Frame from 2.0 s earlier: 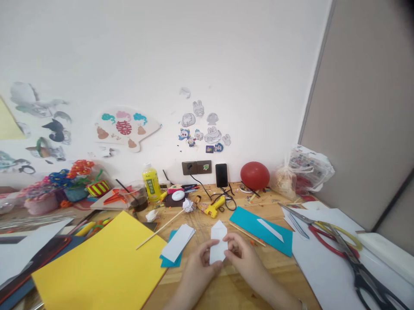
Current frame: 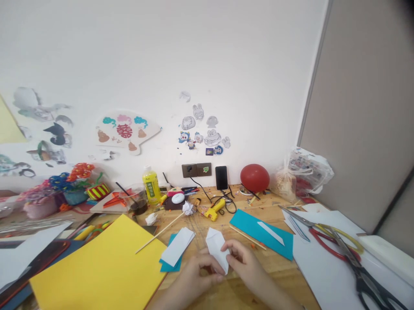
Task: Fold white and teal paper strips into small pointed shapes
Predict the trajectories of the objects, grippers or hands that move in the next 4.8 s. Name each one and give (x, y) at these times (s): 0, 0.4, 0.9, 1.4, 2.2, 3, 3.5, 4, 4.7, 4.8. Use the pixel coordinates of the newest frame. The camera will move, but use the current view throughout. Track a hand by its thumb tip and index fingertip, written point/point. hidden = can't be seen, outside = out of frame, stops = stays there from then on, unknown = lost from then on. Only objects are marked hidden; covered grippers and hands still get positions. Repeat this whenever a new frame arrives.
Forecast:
white folded paper with pointed ends: (217, 250) (218, 247) (218, 245) (218, 242) (217, 245) (214, 243) (219, 241) stops
left hand: (225, 279)/(225, 279) (223, 266)/(219, 266) (223, 260)/(217, 263) (219, 256)/(218, 255) (219, 259)/(216, 249) (218, 257)/(214, 249) (221, 263)/(219, 253) (220, 257)/(218, 259) (219, 251)/(218, 251) (219, 251)/(218, 252)
right hand: (228, 258)/(224, 253) (228, 258)/(223, 251) (224, 260)/(221, 249) (221, 264)/(220, 249) (222, 269)/(217, 248) (222, 264)/(218, 250) (225, 254)/(224, 245) stops

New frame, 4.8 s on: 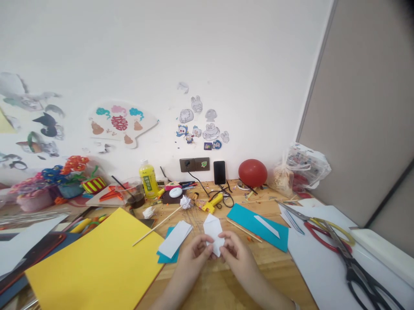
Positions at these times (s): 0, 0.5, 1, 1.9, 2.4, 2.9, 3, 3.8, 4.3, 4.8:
left hand: (216, 244)/(214, 244) (215, 245)/(211, 248) (213, 245)/(211, 246) (213, 247)/(213, 245) (212, 247)/(211, 243) (217, 255)/(216, 245) (217, 255)/(216, 245) (222, 262)/(218, 247) (219, 263)/(216, 245) (206, 242)/(212, 240)
right hand: (221, 249)/(218, 239) (218, 255)/(215, 242) (218, 256)/(216, 241) (218, 253)/(217, 239) (219, 251)/(217, 240) (220, 254)/(221, 252) (220, 254)/(222, 253) (222, 257)/(219, 246) (223, 247)/(219, 235) (223, 250)/(219, 248)

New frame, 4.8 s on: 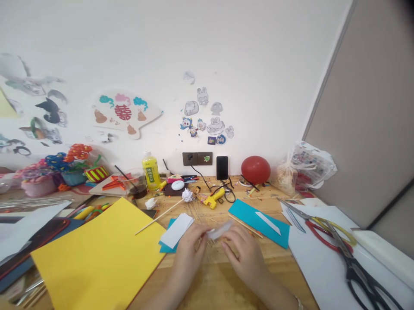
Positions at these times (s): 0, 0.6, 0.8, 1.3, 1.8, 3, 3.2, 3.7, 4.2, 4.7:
white folded paper with pointed ends: (219, 231) (224, 253) (225, 258) (225, 258) (228, 266) (225, 267) (225, 268) (224, 275) (223, 272) (223, 277)
left hand: (208, 235)/(214, 233) (216, 238)/(217, 243) (217, 239)/(217, 246) (218, 240)/(218, 247) (221, 245)/(221, 259) (220, 244)/(218, 255) stops
right hand: (225, 243)/(221, 241) (222, 239)/(221, 245) (222, 238)/(221, 250) (221, 239)/(221, 248) (224, 242)/(223, 248) (221, 244)/(223, 252) (221, 244)/(223, 252) (220, 245)/(223, 253) (218, 251)/(221, 257) (217, 253)/(223, 258)

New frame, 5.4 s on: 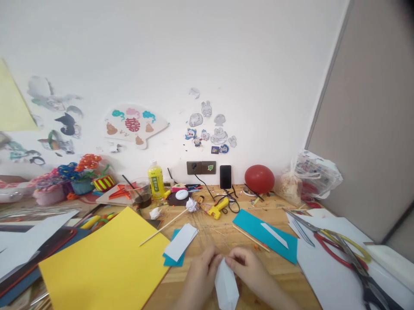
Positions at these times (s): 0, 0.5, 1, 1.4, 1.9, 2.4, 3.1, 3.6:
white folded paper with pointed ends: (226, 285) (227, 282) (223, 271) (224, 261) (223, 262) (227, 263) stops
left hand: (220, 256)/(222, 268) (219, 253)/(220, 264) (214, 246)/(213, 257) (213, 259)/(215, 256) (215, 270)/(218, 276) (221, 266)/(222, 279) (218, 265)/(218, 273) (217, 264)/(217, 273)
right hand: (225, 259)/(232, 270) (227, 260)/(233, 268) (232, 247)/(233, 259) (239, 272)/(236, 269) (232, 273)/(236, 269) (237, 265)/(240, 273) (237, 261)/(242, 270) (236, 271)/(231, 269)

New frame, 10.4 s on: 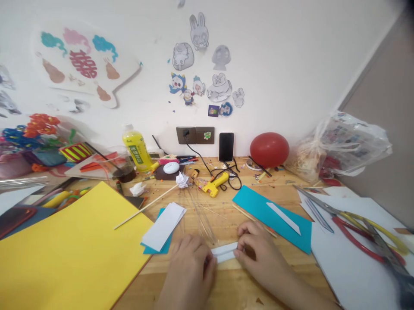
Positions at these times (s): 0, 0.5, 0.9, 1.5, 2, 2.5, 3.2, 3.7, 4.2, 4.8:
white folded paper with pointed ends: (224, 252) (225, 252) (223, 253) (224, 253) (226, 253) (225, 255) (225, 261) (231, 255) (227, 262) (228, 266)
left hand: (211, 256)/(211, 268) (210, 254)/(208, 264) (214, 259)/(215, 261) (210, 273)/(215, 268) (216, 274)/(221, 269) (215, 257)/(218, 267) (214, 257)/(217, 266) (213, 260)/(208, 273) (217, 265)/(215, 276) (218, 267)/(218, 278)
right hand: (243, 250)/(241, 255) (242, 249)/(241, 251) (231, 262)/(222, 257) (248, 261)/(234, 258) (253, 262)/(237, 257) (235, 252)/(234, 261) (230, 258)/(232, 264) (247, 245)/(247, 255) (238, 263)/(235, 269) (237, 264)/(235, 270)

